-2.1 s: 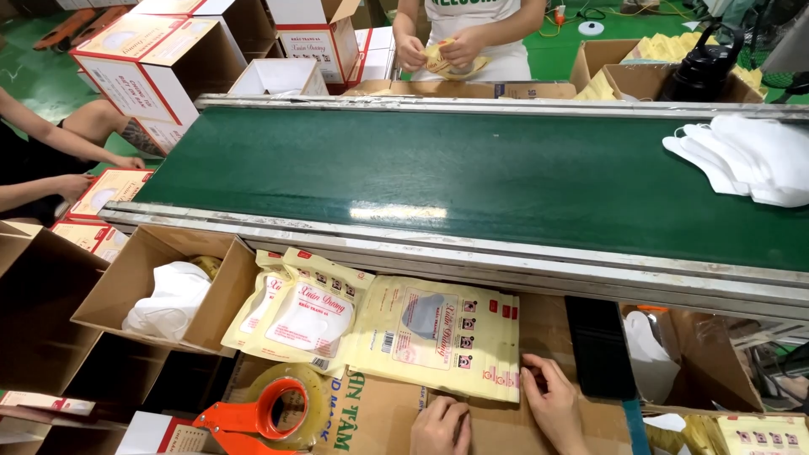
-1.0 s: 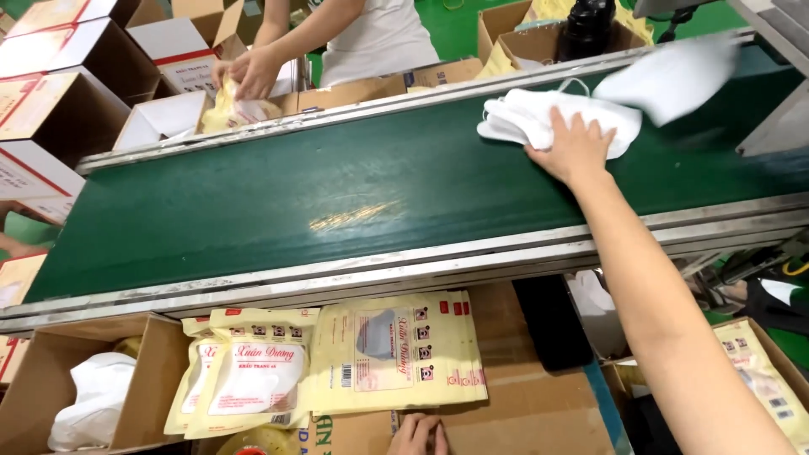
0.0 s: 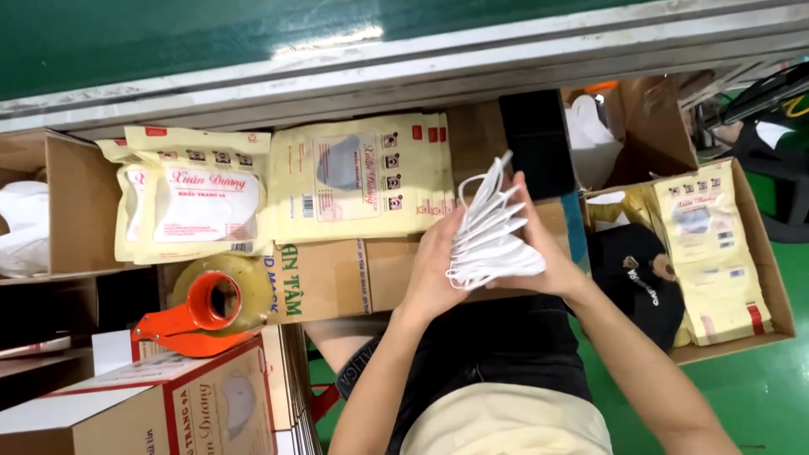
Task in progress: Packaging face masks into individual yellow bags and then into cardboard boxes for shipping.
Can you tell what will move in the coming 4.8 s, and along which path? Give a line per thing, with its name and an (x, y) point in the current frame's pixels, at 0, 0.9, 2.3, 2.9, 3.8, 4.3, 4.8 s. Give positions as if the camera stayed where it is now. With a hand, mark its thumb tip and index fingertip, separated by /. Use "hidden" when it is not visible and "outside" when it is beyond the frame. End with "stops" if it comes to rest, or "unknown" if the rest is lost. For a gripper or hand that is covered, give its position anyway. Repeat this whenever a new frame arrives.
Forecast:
stack of white face masks: (493, 233) (483, 239) (499, 243) (538, 219) (547, 226) (499, 264) (489, 256)
yellow mask bag: (360, 177) (360, 177) (360, 177) (360, 177) (361, 173) (415, 179) (416, 216)
left hand: (482, 266)/(461, 214) (482, 261)/(455, 220) (496, 270)/(477, 234) (456, 240)/(438, 213) (419, 176)/(401, 170) (429, 231)/(433, 213) (467, 280)/(474, 252)
right hand: (488, 289)/(522, 176) (471, 289)/(493, 195) (479, 288)/(522, 183) (569, 250)/(574, 227) (578, 252)/(581, 224) (548, 267)/(538, 246) (520, 258)/(509, 245)

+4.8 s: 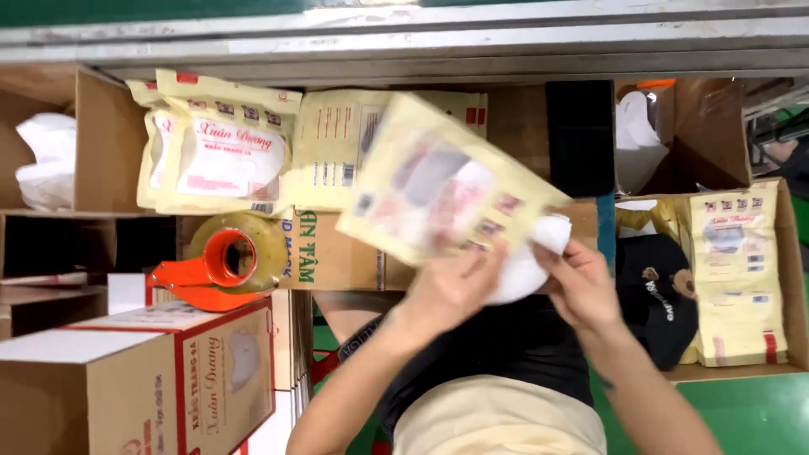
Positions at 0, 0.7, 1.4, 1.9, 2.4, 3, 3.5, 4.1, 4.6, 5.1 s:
yellow mask bag: (449, 196) (457, 296) (423, 316) (216, 157) (238, 167) (253, 176) (258, 176) outside (161, 405) hidden
yellow mask bag: (227, 145) (227, 145) (227, 145) (227, 145) (232, 141) (238, 135) (256, 147) outside hidden hidden
left hand: (489, 268)/(502, 240) (492, 269)/(481, 258) (424, 288)/(409, 276) (222, 152)/(185, 118) (193, 97)/(148, 116) (295, 167)/(213, 125) (296, 136)/(252, 106) outside (172, 351)/(176, 342) unknown
right hand: (543, 252)/(533, 237) (529, 251)/(523, 236) (529, 236)/(523, 225) (284, 226)/(282, 166) (254, 219)/(250, 159) (290, 215)/(292, 187) (307, 212)/(299, 176) (430, 220)/(419, 193) (469, 240)/(458, 214) (477, 52)/outside

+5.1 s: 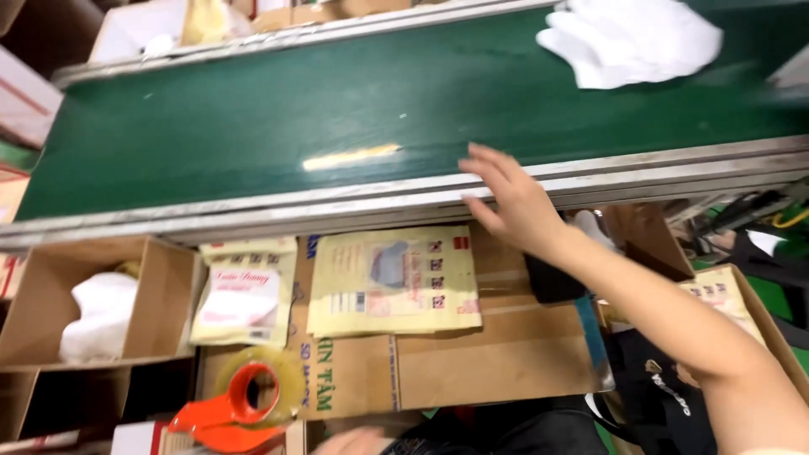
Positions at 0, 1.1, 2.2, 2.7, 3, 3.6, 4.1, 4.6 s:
stack of white face masks: (632, 40) (502, 324) (521, 361) (588, 337) (590, 337) (529, 391) (502, 354) hidden
yellow mask bag: (394, 281) (394, 281) (394, 281) (394, 281) (394, 290) (441, 303) (505, 344) (508, 376)
right hand: (469, 198)/(468, 162) (545, 372)/(534, 295) (505, 401)/(519, 313) (615, 364)/(614, 343) (624, 364)/(625, 341) (555, 378)/(541, 346) (547, 360)/(534, 345) (538, 367)/(538, 333)

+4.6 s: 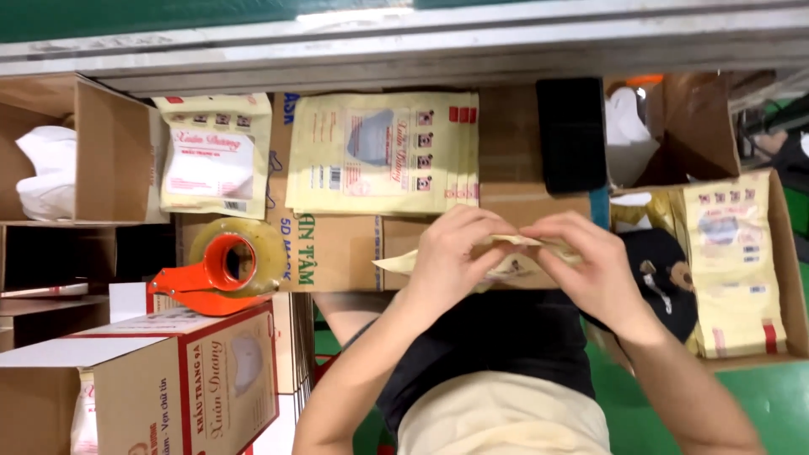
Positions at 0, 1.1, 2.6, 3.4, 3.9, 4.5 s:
yellow mask bag: (499, 259) (246, 146) (218, 183) stops
left hand: (510, 251)/(509, 233) (235, 146)/(204, 120) (465, 250)/(464, 247) stops
right hand: (538, 253)/(547, 215) (566, 239)/(573, 193) (503, 189)/(507, 175) stops

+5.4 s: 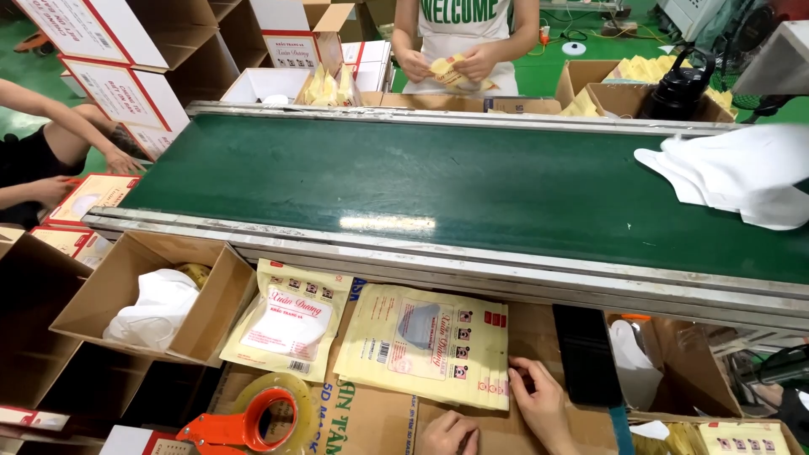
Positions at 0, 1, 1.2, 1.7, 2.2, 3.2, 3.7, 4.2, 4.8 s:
stack of white face masks: (731, 174) (731, 174) (708, 171) (594, 177) (545, 414) (554, 439) (615, 430) (605, 444) outside
yellow mask bag: (425, 344) (425, 344) (425, 344) (425, 344) (425, 344) (425, 344) (425, 344) (418, 335) (465, 357)
left hand: (473, 431)/(473, 426) (476, 448)/(469, 444) (472, 450)/(465, 445) (467, 435)/(462, 429) (504, 432)/(500, 393) outside/(522, 418) (500, 397)/(489, 370) (464, 354)/(461, 344) (499, 432)/(514, 405)
right hand: (512, 373)/(514, 360) (538, 237)/(547, 204) (586, 199)/(632, 140) (590, 212)/(584, 179) (583, 453)/(593, 367) outside/(561, 399) outside/(640, 448) outside/(629, 448) outside/(543, 438)

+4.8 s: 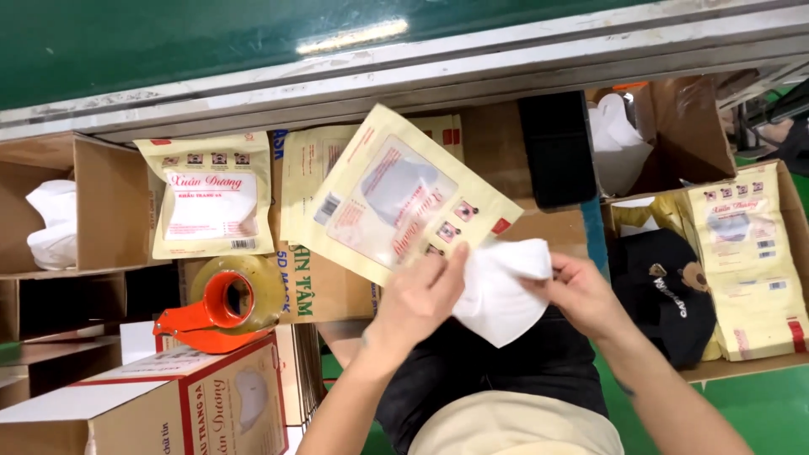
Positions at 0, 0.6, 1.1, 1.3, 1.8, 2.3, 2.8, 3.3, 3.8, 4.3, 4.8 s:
stack of white face masks: (499, 288) (492, 317) hidden hidden hidden hidden hidden hidden hidden hidden hidden
yellow mask bag: hidden hidden hidden hidden (187, 207) (205, 189) (225, 170) outside hidden hidden hidden
yellow mask bag: (209, 196) (209, 196) (209, 196) (209, 196) (209, 196) (213, 194) (217, 193) outside hidden hidden hidden
yellow mask bag: (407, 205) (507, 295) (484, 300) (485, 295) (286, 187) (248, 201) (234, 210) outside (137, 445) outside outside
printed cardboard mask box: (158, 404) (158, 404) (158, 404) (158, 404) (158, 404) (158, 404) (158, 404) (158, 404) (158, 404) outside outside
left hand: (459, 271)/(469, 244) (499, 282)/(493, 248) (483, 280)/(481, 271) (460, 275)/(466, 264) (266, 199)/(225, 172) (233, 213)/(208, 203) (230, 214)/(191, 199) outside outside/(86, 454) outside outside
right hand: (529, 280)/(519, 255) (526, 290)/(522, 251) (516, 277)/(512, 263) (548, 264)/(541, 253) (554, 262)/(564, 216) (570, 241)/(570, 204) (616, 219)/(593, 194) unknown

